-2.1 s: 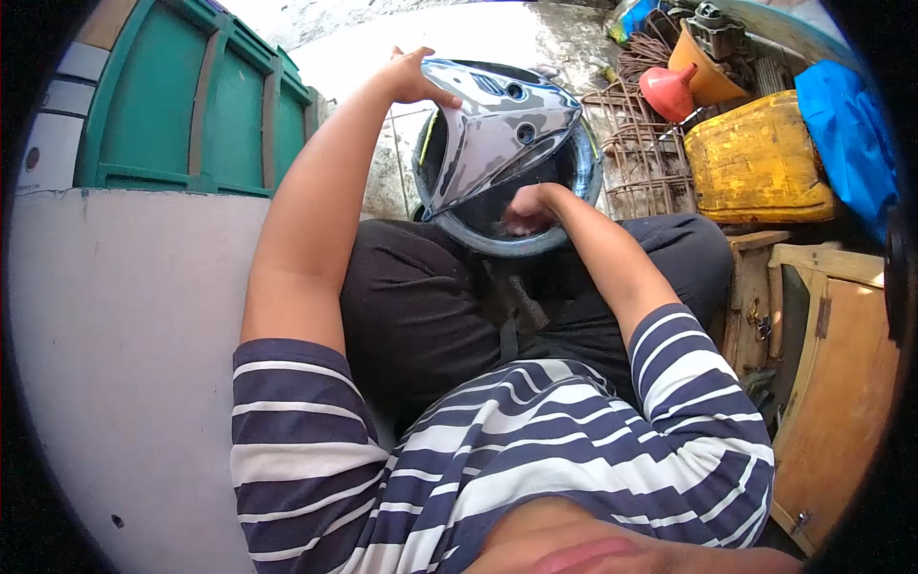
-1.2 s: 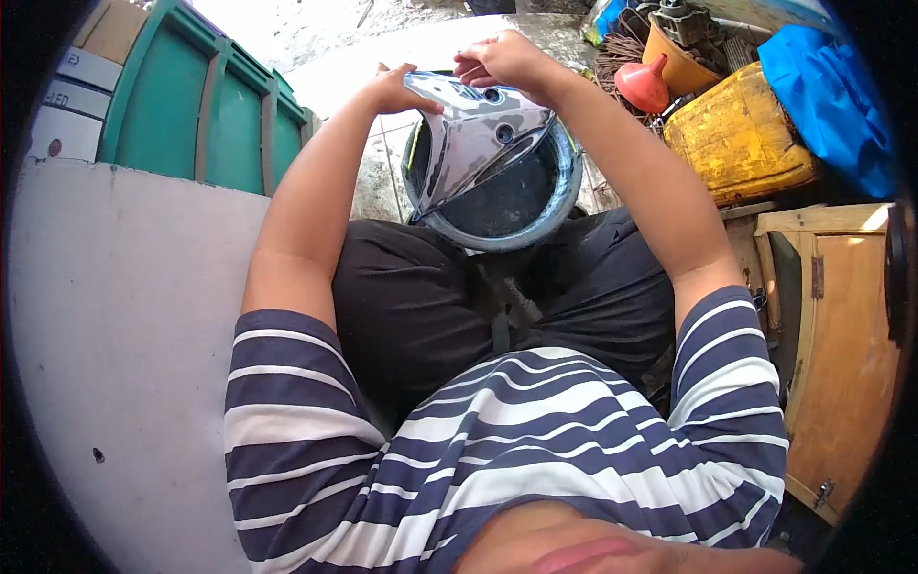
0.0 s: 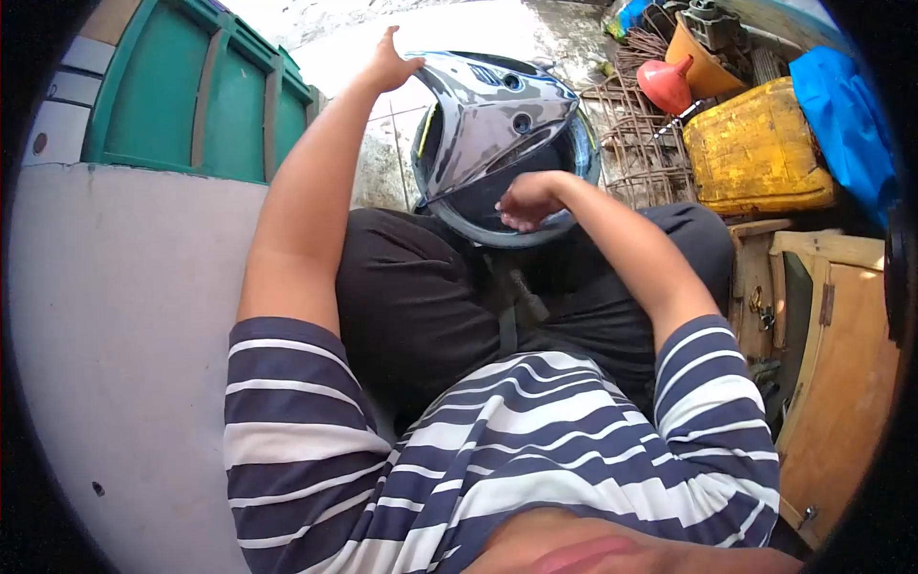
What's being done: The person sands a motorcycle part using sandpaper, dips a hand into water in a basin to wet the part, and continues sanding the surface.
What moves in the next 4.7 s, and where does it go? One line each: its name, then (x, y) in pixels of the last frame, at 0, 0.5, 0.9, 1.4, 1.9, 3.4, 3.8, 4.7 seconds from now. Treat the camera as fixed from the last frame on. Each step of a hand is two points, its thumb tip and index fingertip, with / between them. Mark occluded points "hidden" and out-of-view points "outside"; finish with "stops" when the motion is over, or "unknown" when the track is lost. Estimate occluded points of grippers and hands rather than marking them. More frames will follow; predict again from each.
left hand: (423, 62)/(393, 26) (419, 45)/(395, 23) (430, 45)/(421, 32) (441, 50)/(414, 23) (409, 34)/(405, 33) (415, 40)/(403, 36) (412, 40)/(402, 31) (408, 48)/(404, 32)
right hand: (496, 211)/(504, 225) (476, 38)/(468, 58) outside (538, 165)/(533, 163) (520, 208)/(521, 209) (437, 4)/(431, 8) (529, 204)/(533, 200) (425, 62)/(432, 80)

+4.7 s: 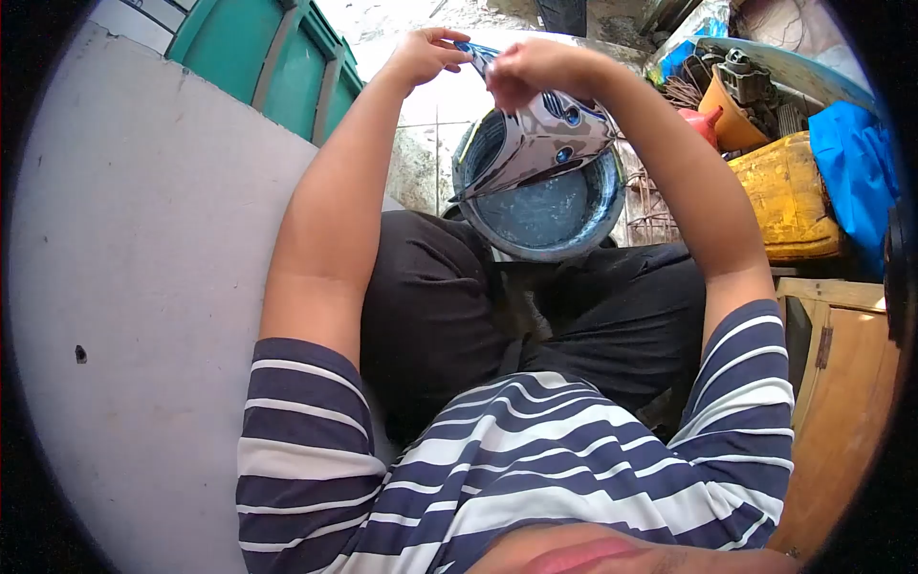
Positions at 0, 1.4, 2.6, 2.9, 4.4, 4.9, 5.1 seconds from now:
grey and blue motorcycle fairing panel: (539, 142) (540, 137) (538, 139) (537, 139) (535, 141) (537, 140) (532, 118)
left hand: (471, 58)/(468, 44) (467, 53)/(462, 46) (494, 74)/(472, 51) (493, 74)/(473, 51) (473, 68)/(464, 50) stops
right hand: (488, 72)/(490, 90) (531, 219)/(532, 231) (573, 210)/(578, 211) (562, 220)/(560, 215) (555, 215)/(555, 212) (520, 191)/(519, 205) (510, 147)/(508, 161)

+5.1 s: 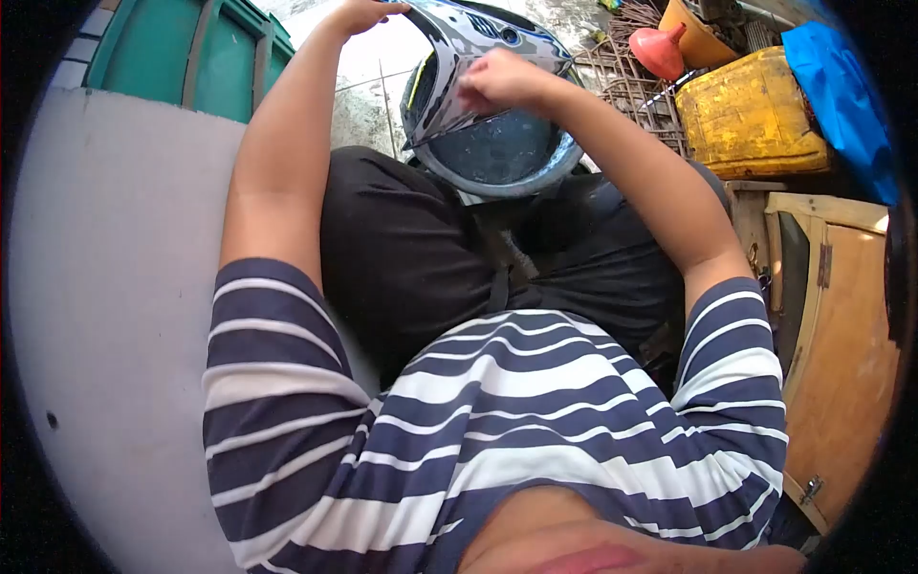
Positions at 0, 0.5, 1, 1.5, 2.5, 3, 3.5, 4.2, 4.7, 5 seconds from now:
grey and blue motorcycle fairing panel: (478, 50) (484, 73) (485, 74) (466, 44) (485, 72) (486, 72) (486, 72) (487, 73) (498, 94) (505, 103)
left hand: (406, 9)/outside (400, 9)/outside (404, 8)/outside (404, 9)/outside (416, 12)/outside (416, 12)/outside (415, 13)/outside (412, 18)/(397, 4) (419, 44)/(406, 34) (425, 56)/(410, 41)
right hand: (456, 81)/(456, 97) (500, 127)/(503, 132) (502, 173)/(505, 180) (456, 74)/(458, 84) (500, 148)/(522, 150) (534, 111)/(545, 114) (517, 165)/(519, 165) (512, 45)/(508, 50) (538, 57)/(548, 45) (540, 71)/(553, 49)

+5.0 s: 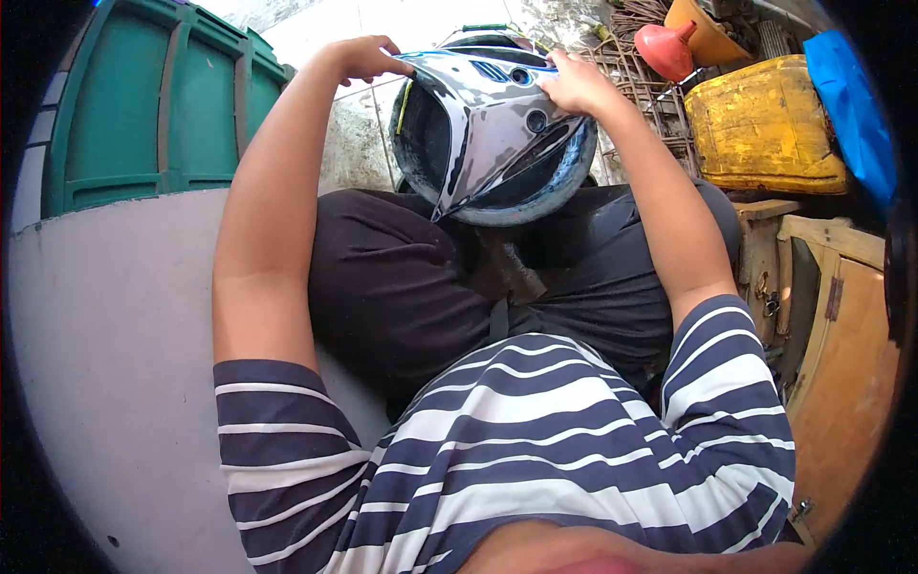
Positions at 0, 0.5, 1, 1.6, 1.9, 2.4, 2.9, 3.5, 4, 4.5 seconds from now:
small piece of sandpaper: hidden hidden hidden (575, 33) (582, 65) (572, 37) (515, 83) (536, 82) (520, 90) (513, 92)
left hand: (411, 74)/(394, 55) (421, 63)/(408, 30) (427, 71)/(416, 35) (467, 93)/(462, 51) (473, 105)/(477, 53) (464, 140)/(478, 56) (457, 143)/(473, 56) unknown
right hand: (539, 83)/(553, 56) (535, 79)/(550, 64) (529, 43)/(522, 32) (587, 40)/(583, 40) (589, 63)/(597, 72) (584, 45)/(581, 43) (542, 97)/(541, 92) (557, 90)/(554, 86) (547, 102)/(543, 97) (546, 98)/(541, 95)

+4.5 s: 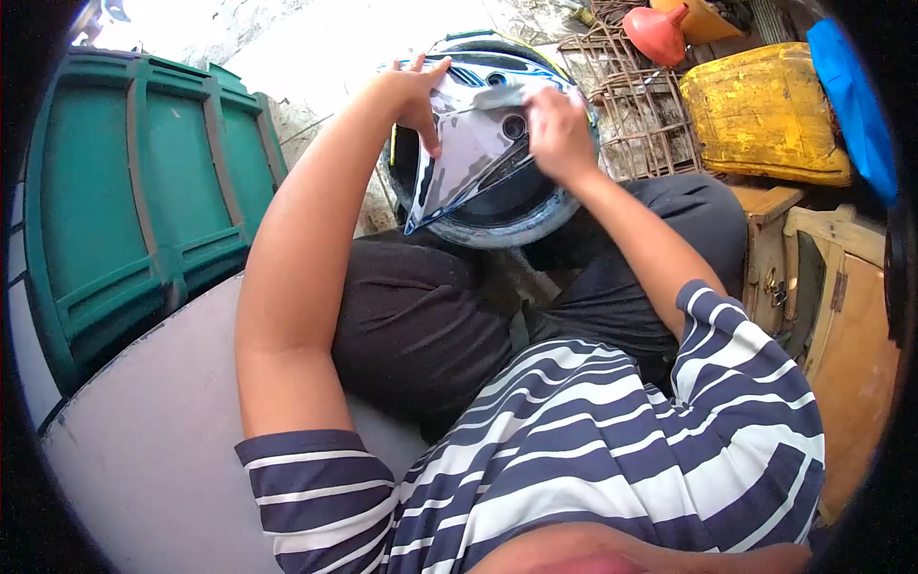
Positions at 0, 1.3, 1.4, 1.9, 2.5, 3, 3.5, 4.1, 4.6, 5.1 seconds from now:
small piece of sandpaper: (502, 98) (552, 56) (554, 53) (558, 43) (531, 79) (515, 74) (526, 83) (508, 84) (529, 81) (520, 92)
right hand: (539, 102)/(534, 98) (565, 65)/(565, 61) (566, 64)/(563, 61) (568, 59)/(577, 38) (536, 88)/(525, 63) (536, 94)/(518, 62) (531, 95)/(529, 50) (528, 98)/(517, 49) (549, 89)/(540, 83) (518, 104)/(520, 79)

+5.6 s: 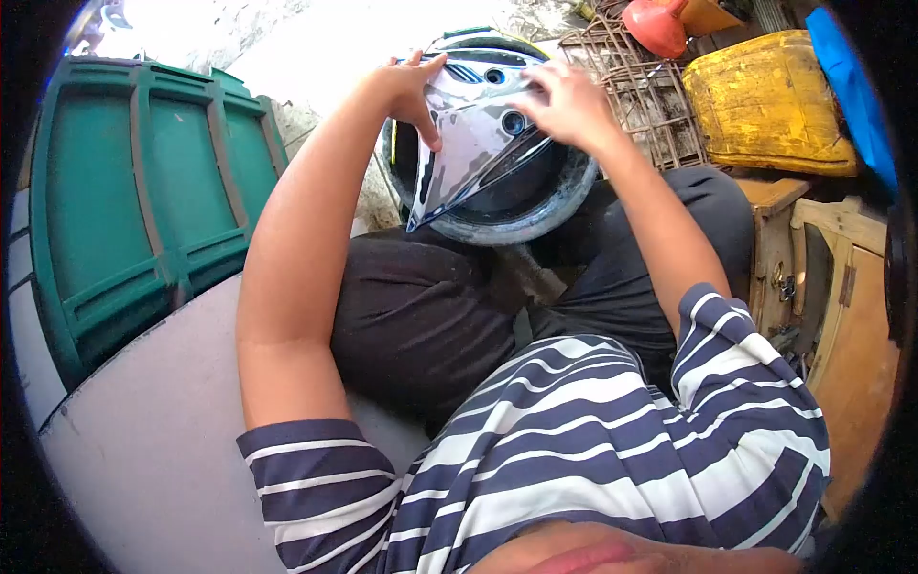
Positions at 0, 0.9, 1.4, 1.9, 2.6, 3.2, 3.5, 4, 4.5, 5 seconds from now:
right hand: (518, 99)/(536, 72) (533, 89)/(510, 82) (548, 87)/(527, 76) (541, 81)/(535, 69) (533, 88)/(527, 76) (526, 89)/(521, 82) (527, 86)/(523, 80) (528, 87)/(524, 83) (538, 79)/(532, 73) (541, 82)/(531, 75)

